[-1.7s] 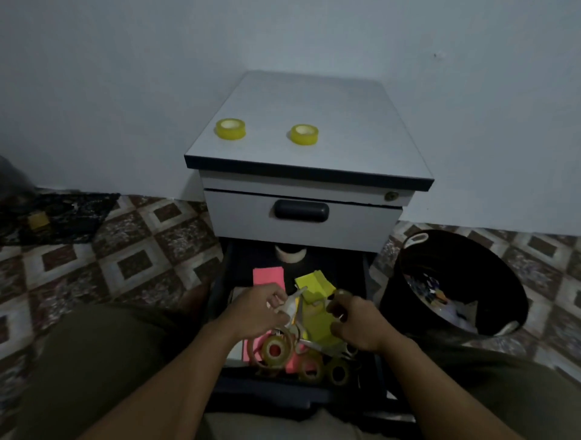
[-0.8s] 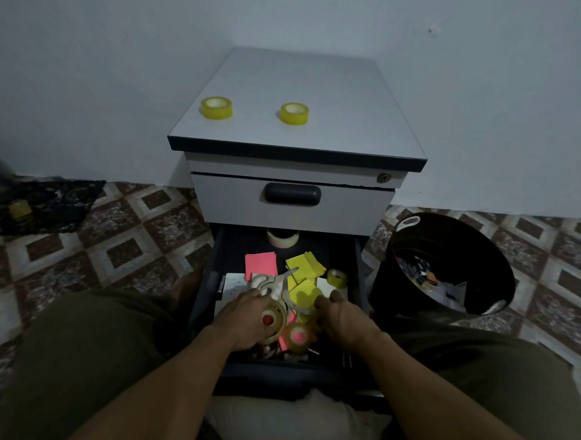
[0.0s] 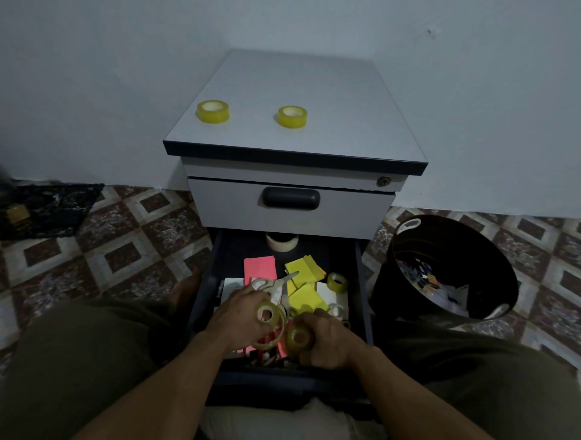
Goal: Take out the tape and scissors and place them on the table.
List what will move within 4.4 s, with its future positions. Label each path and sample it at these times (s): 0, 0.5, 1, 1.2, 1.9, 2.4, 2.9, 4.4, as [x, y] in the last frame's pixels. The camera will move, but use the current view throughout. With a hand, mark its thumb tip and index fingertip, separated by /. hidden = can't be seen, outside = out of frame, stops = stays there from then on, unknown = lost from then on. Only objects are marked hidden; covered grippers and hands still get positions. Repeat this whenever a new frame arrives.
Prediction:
small yellow tape roll: [268, 315] [267, 303] [268, 301] [279, 294] [296, 297] [282, 280] [244, 182] [219, 87]
stacked yellow tape rolls: [299, 337] [299, 338] [299, 338] [299, 338] [300, 338] [302, 327] [319, 192] [288, 92]
small yellow tape roll: [337, 282] [324, 288] [293, 296] [295, 296] hidden hidden hidden hidden
left hand: [273, 321]/[272, 302] [273, 312]/[272, 291] [273, 311]/[272, 283] [284, 304]/[281, 278] [298, 314]/[301, 280] [287, 298]/[289, 271] [255, 209]/[251, 170] [218, 67]/[200, 57]
right hand: [294, 350]/[294, 319] [313, 298]/[319, 284] [304, 320]/[295, 317] [316, 316]/[310, 307] [291, 352]/[298, 323] [299, 347]/[299, 317] [312, 223]/[318, 192] [283, 82]/[300, 90]

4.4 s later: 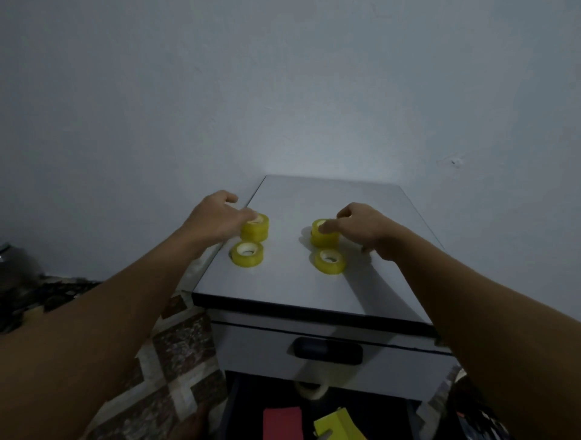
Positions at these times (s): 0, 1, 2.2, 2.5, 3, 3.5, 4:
thin large tape ring: outside outside outside outside outside [254, 200] [262, 206]
cream masking tape roll: [311, 389] [311, 389] [325, 412] outside [375, 425] [364, 196] [315, 204]
left hand: [256, 211]/[239, 199] outside outside outside [229, 416]/[226, 397] [233, 196]/[234, 192] [249, 201]/[246, 203]
right hand: [320, 225]/[336, 228] outside/[331, 428] outside outside outside [384, 209]/[380, 205] [329, 203]/[321, 203]

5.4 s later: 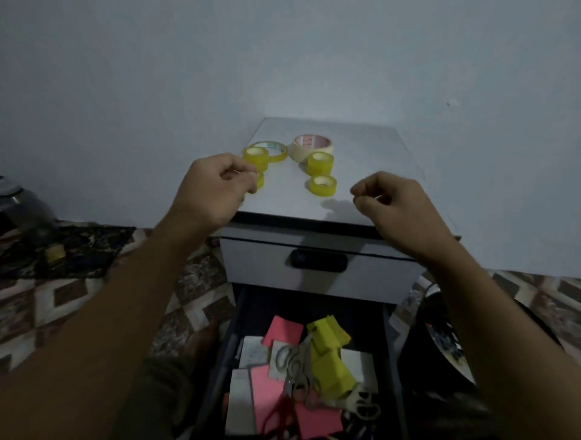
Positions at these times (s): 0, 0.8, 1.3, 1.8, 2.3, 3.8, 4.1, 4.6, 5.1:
small cream-handled scissors: [293, 358] [299, 361] [299, 359] [293, 355] [312, 279] [358, 159] [356, 165] stops
cream-handled scissors: [357, 402] [330, 401] [332, 410] [343, 371] [403, 276] [392, 161] [401, 172] stops
red-handled scissors: [283, 411] [283, 411] [283, 411] [283, 411] [283, 411] [283, 411] [283, 411] [283, 411] [288, 392]
cream-handled scissors: [302, 383] [302, 383] [302, 383] [302, 383] [302, 383] [302, 383] [302, 383] [302, 383] [315, 376]
left hand: [255, 178]/[260, 176] [296, 382]/[294, 351] [302, 379]/[293, 350] [299, 381]/[292, 355] [328, 317]/[315, 280] [377, 169]/[357, 149] [358, 147]/[350, 132] [299, 271]/[299, 262] [294, 412]/[287, 372]
right hand: [360, 196]/[353, 193] [340, 410]/[336, 378] [340, 408]/[339, 394] [341, 376]/[352, 379] [403, 292]/[406, 294] [383, 165]/[402, 167] [403, 162]/[410, 145] [374, 274]/[372, 249] [312, 388]/[317, 367]

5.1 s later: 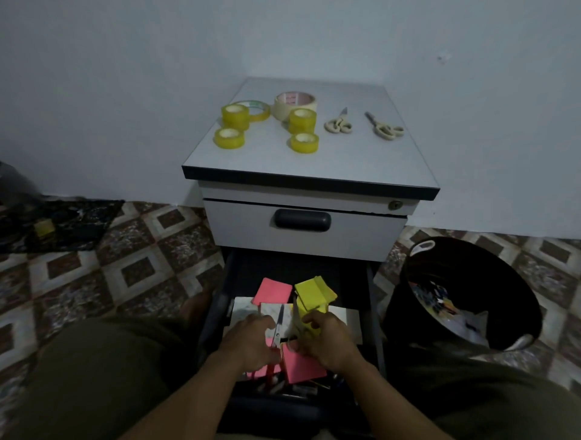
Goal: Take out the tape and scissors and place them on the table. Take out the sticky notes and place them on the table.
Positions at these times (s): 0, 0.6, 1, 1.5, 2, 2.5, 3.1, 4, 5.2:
red-handled scissors: [275, 343] [274, 334] [274, 327] [284, 246] [342, 106] [340, 123] stops
cream-handled scissors: [300, 327] [300, 324] [310, 314] [375, 254] [410, 120] [384, 126] stops
yellow-topped sticky note stack: [312, 316] [312, 316] [312, 316] [312, 316] [312, 316] [312, 316] [312, 316] [314, 327] [305, 362]
white-backed sticky note pad: [275, 317] [275, 317] [275, 317] [275, 317] [275, 317] [275, 317] [275, 317] [274, 320] [261, 345]
left hand: [282, 360]/[276, 326] [271, 354]/[269, 331] [271, 335]/[274, 327] [276, 260]/[289, 248] [339, 115]/[339, 107] [349, 118]/[338, 113] [347, 76]/[346, 65] [267, 322]/[266, 296] [247, 345]/[246, 326]
right hand: [298, 339]/[303, 321] [306, 335]/[310, 319] [311, 317]/[315, 314] [378, 276]/[373, 262] [407, 135]/[409, 126] [386, 124]/[391, 123] [410, 96]/[411, 87] [319, 335]/[325, 312] [319, 349]/[316, 329]

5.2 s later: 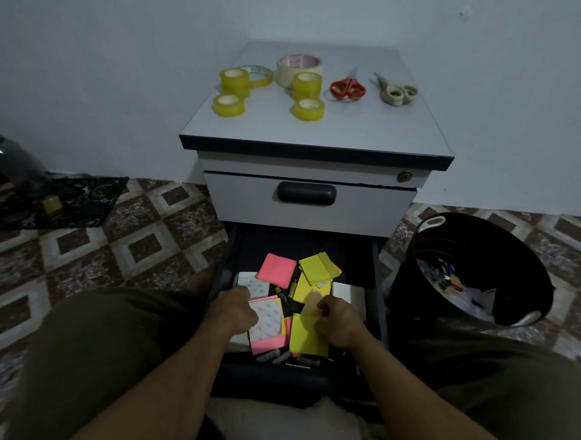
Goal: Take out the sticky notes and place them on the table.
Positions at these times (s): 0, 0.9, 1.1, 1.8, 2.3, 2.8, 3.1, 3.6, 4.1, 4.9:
yellow-topped sticky note stack: [309, 335] [320, 306] [315, 308] [331, 294] [313, 309] [313, 310] [311, 296] [311, 301] [319, 312] [327, 293]
peach sticky note pad: [313, 305] [313, 305] [313, 305] [313, 305] [313, 305] [313, 305] [313, 305] [313, 305] [301, 319] [304, 295]
white-backed sticky note pad: [265, 318] [269, 318] [269, 319] [272, 319] [270, 318] [273, 318] [278, 296] [290, 303] hidden hidden
long pink sticky note pad: [267, 341] [267, 341] [267, 341] [267, 341] [267, 341] [267, 341] [267, 341] [267, 341] [265, 316] [273, 305]
left hand: [251, 318]/[250, 300] [248, 309]/[252, 286] [249, 309]/[253, 286] [258, 310]/[259, 296] [257, 306]/[257, 293] [261, 301]/[265, 299] [272, 288]/[273, 281] [296, 293]/[297, 281] [249, 297]/[258, 296] [254, 305]/[262, 287]
right hand: [322, 323]/[320, 303] [332, 311]/[334, 295] [328, 306]/[323, 303] [341, 290]/[341, 289] [320, 306]/[316, 298] [325, 319]/[317, 288] [319, 307]/[311, 286] [317, 307]/[315, 283] [324, 316]/[321, 307] [332, 293]/[328, 284]

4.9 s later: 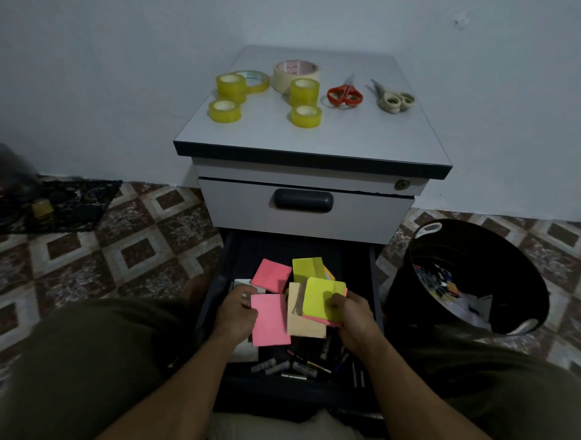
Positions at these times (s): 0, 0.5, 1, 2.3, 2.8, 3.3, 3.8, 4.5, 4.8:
yellow-topped sticky note stack: [324, 300] [309, 318] [311, 317] [322, 289] [413, 153] [417, 125] [408, 124] [414, 126] [414, 126]
peach sticky note pad: [302, 315] [286, 332] [283, 324] [295, 300] [358, 151] [364, 122] [360, 131] stops
long pink sticky note pad: [270, 318] [273, 329] [277, 347] hidden hidden hidden hidden hidden hidden
left hand: [250, 314]/[258, 295] [273, 321]/[278, 299] [273, 317]/[278, 295] [282, 301]/[284, 263] [326, 150]/[335, 121] [345, 105]/[345, 94] [347, 110]/[343, 108] [287, 145]/[290, 136] [261, 256]/[263, 249]
right hand: [329, 301]/[325, 292] [314, 327]/[306, 316] [316, 319]/[308, 308] [331, 285]/[329, 262] [427, 146]/[421, 123] [430, 111]/[433, 110] [419, 113]/[432, 119] [434, 143]/[427, 144] [333, 261]/[331, 266]

